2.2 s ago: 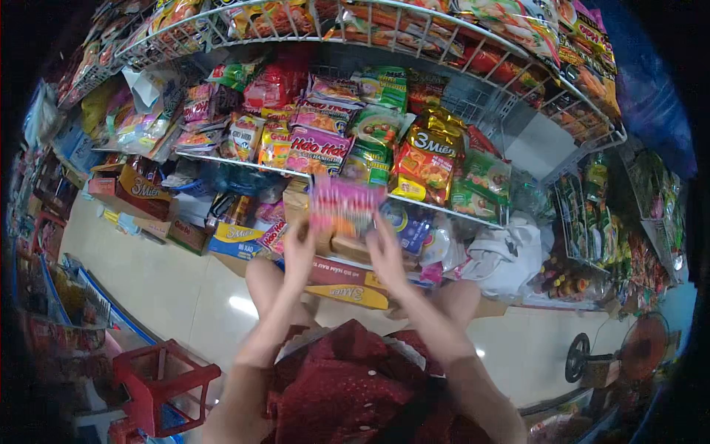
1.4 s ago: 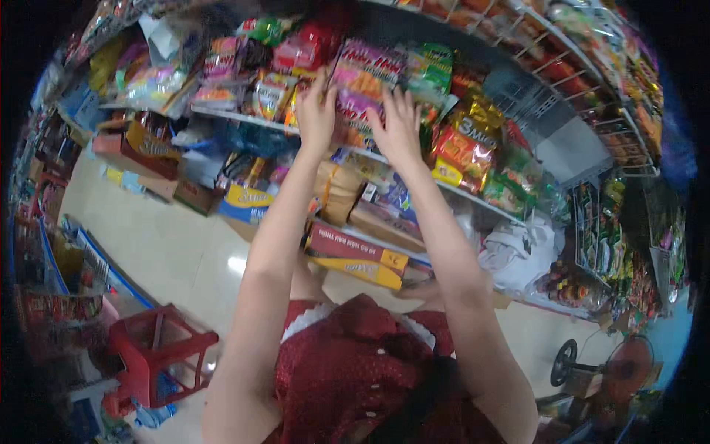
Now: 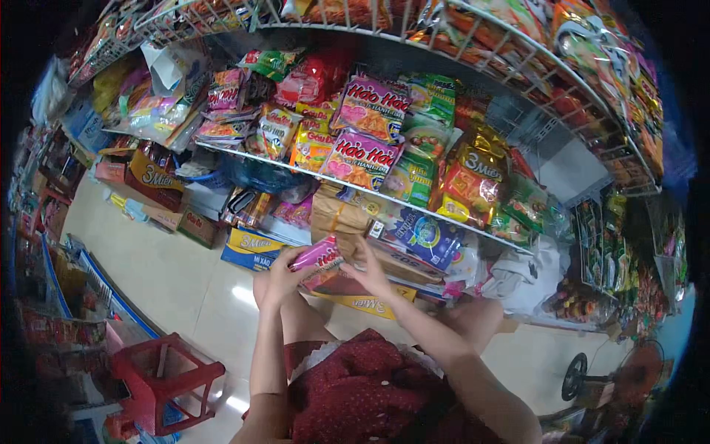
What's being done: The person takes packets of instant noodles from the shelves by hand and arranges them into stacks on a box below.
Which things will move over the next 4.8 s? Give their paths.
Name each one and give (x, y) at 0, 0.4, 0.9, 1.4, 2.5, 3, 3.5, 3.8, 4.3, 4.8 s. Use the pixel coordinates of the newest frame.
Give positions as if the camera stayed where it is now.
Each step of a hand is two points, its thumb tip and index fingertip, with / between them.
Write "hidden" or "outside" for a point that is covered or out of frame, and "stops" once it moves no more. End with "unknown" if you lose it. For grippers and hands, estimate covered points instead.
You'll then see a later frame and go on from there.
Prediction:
pink Hao Hao noodle packet: (317, 262) (391, 177) (374, 86) (365, 109) stops
gold and red 3 Mien noodle packet: (475, 180) (475, 180) (475, 180) (475, 180) (470, 208) (378, 295) (388, 297) stops
yellow and brown Reeva noodle packet: (458, 211) (458, 211) (458, 211) (458, 211) (458, 211) (458, 211) (458, 211) (472, 202) (481, 196) (344, 266)
left hand: (312, 267)/(305, 249) (369, 171)/(343, 135) (370, 83)/(363, 69) (413, 150)/(410, 126) (441, 225)/(436, 209) (356, 298)/(353, 287) (404, 258)/(406, 236) (450, 208)/(443, 192) (448, 208)/(444, 203) (326, 282)/(324, 279)
right hand: (343, 265)/(358, 238) (403, 199)/(400, 190) (385, 95)/(401, 85) (441, 195)/(448, 171) (484, 252)/(489, 235) (394, 308)/(388, 301) (463, 262)/(473, 247) (480, 225)/(494, 210) (479, 236)/(501, 214) (367, 305)/(366, 277)

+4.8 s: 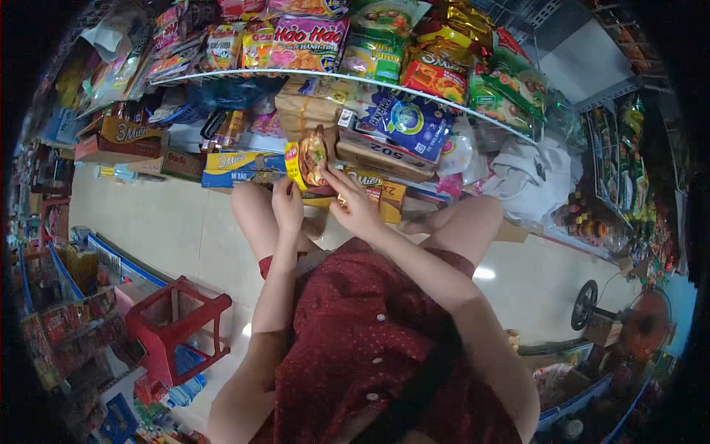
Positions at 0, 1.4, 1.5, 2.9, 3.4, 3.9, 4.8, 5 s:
gold and red 3 Mien noodle packet: (436, 73) (444, 75) (440, 74) (367, 183) (368, 191) stops
gold and red 3 Mien noodle packet: hidden hidden hidden (434, 74) (434, 74) (436, 73) (415, 83) (367, 135)
left hand: (294, 183)/(293, 181) (422, 73)/(409, 65) (424, 72)/(410, 65) (343, 192)/(339, 182) (361, 160)/(363, 140) (425, 77)/(406, 72) (396, 108)/(387, 85) (348, 167)/(341, 149)
right hand: (334, 201)/(327, 168) (453, 85)/(471, 72) (451, 87)/(468, 74) (386, 206)/(384, 198) (431, 153)/(431, 140) (442, 77)/(453, 80) (442, 117)/(447, 100) (394, 174)/(391, 160)

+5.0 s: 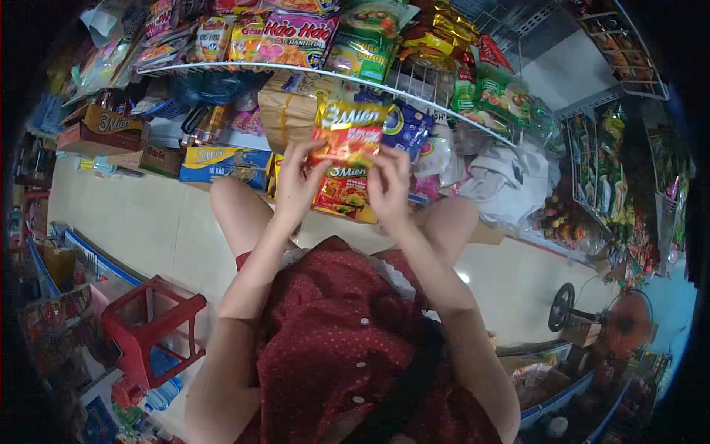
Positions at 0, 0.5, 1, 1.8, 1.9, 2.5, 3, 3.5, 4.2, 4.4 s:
gold and red 3 Mien noodle packet: (348, 131) (336, 180) (343, 185) stops
gold and brown 3 Mien noodle packet: hidden (428, 52) (428, 52) (440, 55) (441, 57) (340, 109) (285, 173) (289, 171) (291, 161) (291, 161)
left hand: (328, 162)/(322, 144) (317, 195)/(312, 184) (372, 113)/(372, 91) (422, 57)/(420, 50) (420, 54)/(416, 49) (304, 100)/(298, 87) (271, 166)/(264, 156) (286, 163)/(279, 150) (418, 63)/(418, 58) (428, 50)/(425, 50)
right hand: (374, 170)/(371, 155) (346, 205)/(347, 190) (446, 97)/(448, 86) (437, 71)/(458, 66) (439, 70)/(462, 67) (359, 130)/(367, 125) (287, 178)/(290, 181) (405, 106)/(403, 96) (437, 71)/(452, 62) (446, 68)/(467, 56)

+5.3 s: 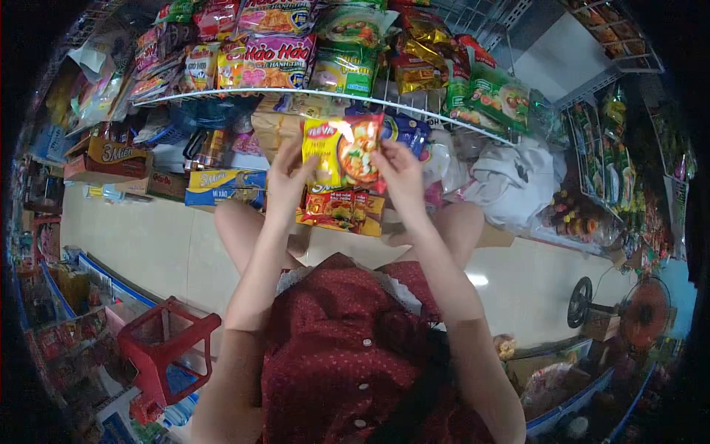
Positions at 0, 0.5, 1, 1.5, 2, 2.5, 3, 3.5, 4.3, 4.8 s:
yellow and red Reeva noodle packet: (343, 151) (331, 197) (339, 196) stops
gold and red 3 Mien noodle packet: (419, 75) (419, 75) (420, 65) (421, 65) (427, 60) (326, 140) (271, 187) (294, 187) (285, 181) (285, 181)
gold and red 3 Mien noodle packet: hidden hidden hidden hidden hidden (415, 61) (415, 61) (415, 61) (429, 57) (443, 32)
left hand: (316, 157)/(303, 134) (313, 197)/(302, 180) (401, 74)/(400, 62) (409, 84)/(412, 67) (386, 40)/(389, 37) (296, 138)/(279, 113) (255, 179)/(254, 177) (281, 182)/(275, 186) (420, 53)/(408, 51) (435, 44)/(422, 28)
right hand: (374, 155)/(378, 144) (354, 195)/(358, 186) (417, 79)/(425, 76) (427, 78)/(431, 70) (442, 79)/(474, 60) (353, 133)/(350, 135) (279, 187)/(281, 182) (287, 193)/(296, 181) (409, 79)/(436, 61) (439, 66)/(443, 52)

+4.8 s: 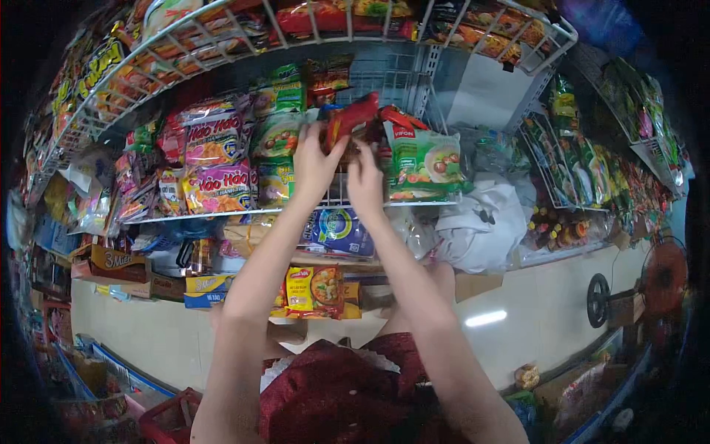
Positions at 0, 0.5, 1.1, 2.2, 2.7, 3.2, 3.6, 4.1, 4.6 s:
gold and red 3 Mien noodle packet: (351, 122) (305, 249) (302, 284) (310, 283) stops
gold and red 3 Mien noodle packet: hidden (340, 148) (340, 148) (349, 140) (345, 142) (286, 205) (268, 277) (244, 293) (262, 292)
left hand: (342, 141)/(327, 129) (268, 267)/(254, 248) (283, 296)/(274, 284) (341, 169)/(322, 146) (344, 167)/(350, 144) (256, 191)/(247, 171) (253, 280)/(244, 267) (235, 292)/(233, 288) (250, 292)/(242, 285)
right hand: (354, 160)/(356, 142) (333, 251)/(331, 229) (314, 287)/(316, 276) (344, 164)/(358, 148) (359, 148)/(359, 146) (309, 234)/(330, 185) (288, 274)/(284, 269) (258, 300)/(257, 282) (273, 302)/(268, 287)

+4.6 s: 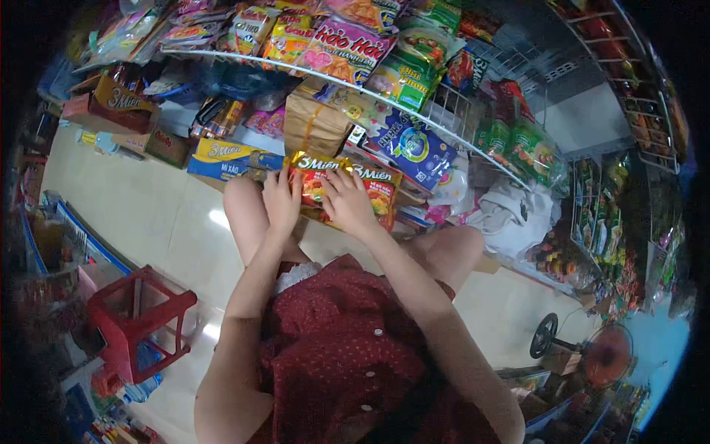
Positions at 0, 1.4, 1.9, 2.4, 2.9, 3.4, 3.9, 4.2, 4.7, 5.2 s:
red Cung Dinh noodle packet: (510, 100) (514, 101) (525, 93) (382, 177) (395, 172) stops
left hand: (298, 176)/(289, 165) (506, 97)/(512, 89) (518, 35)/(516, 27) (373, 164)/(370, 133) (452, 297)/(474, 298) (386, 429)/(403, 441) unknown
right hand: (325, 197)/(326, 178) (532, 107)/(531, 114) (535, 117)/(556, 94) (406, 168)/(405, 167) (428, 180)/(440, 167) (430, 214)/(437, 192) (559, 237)/(585, 225) (633, 276)/(648, 263) unknown

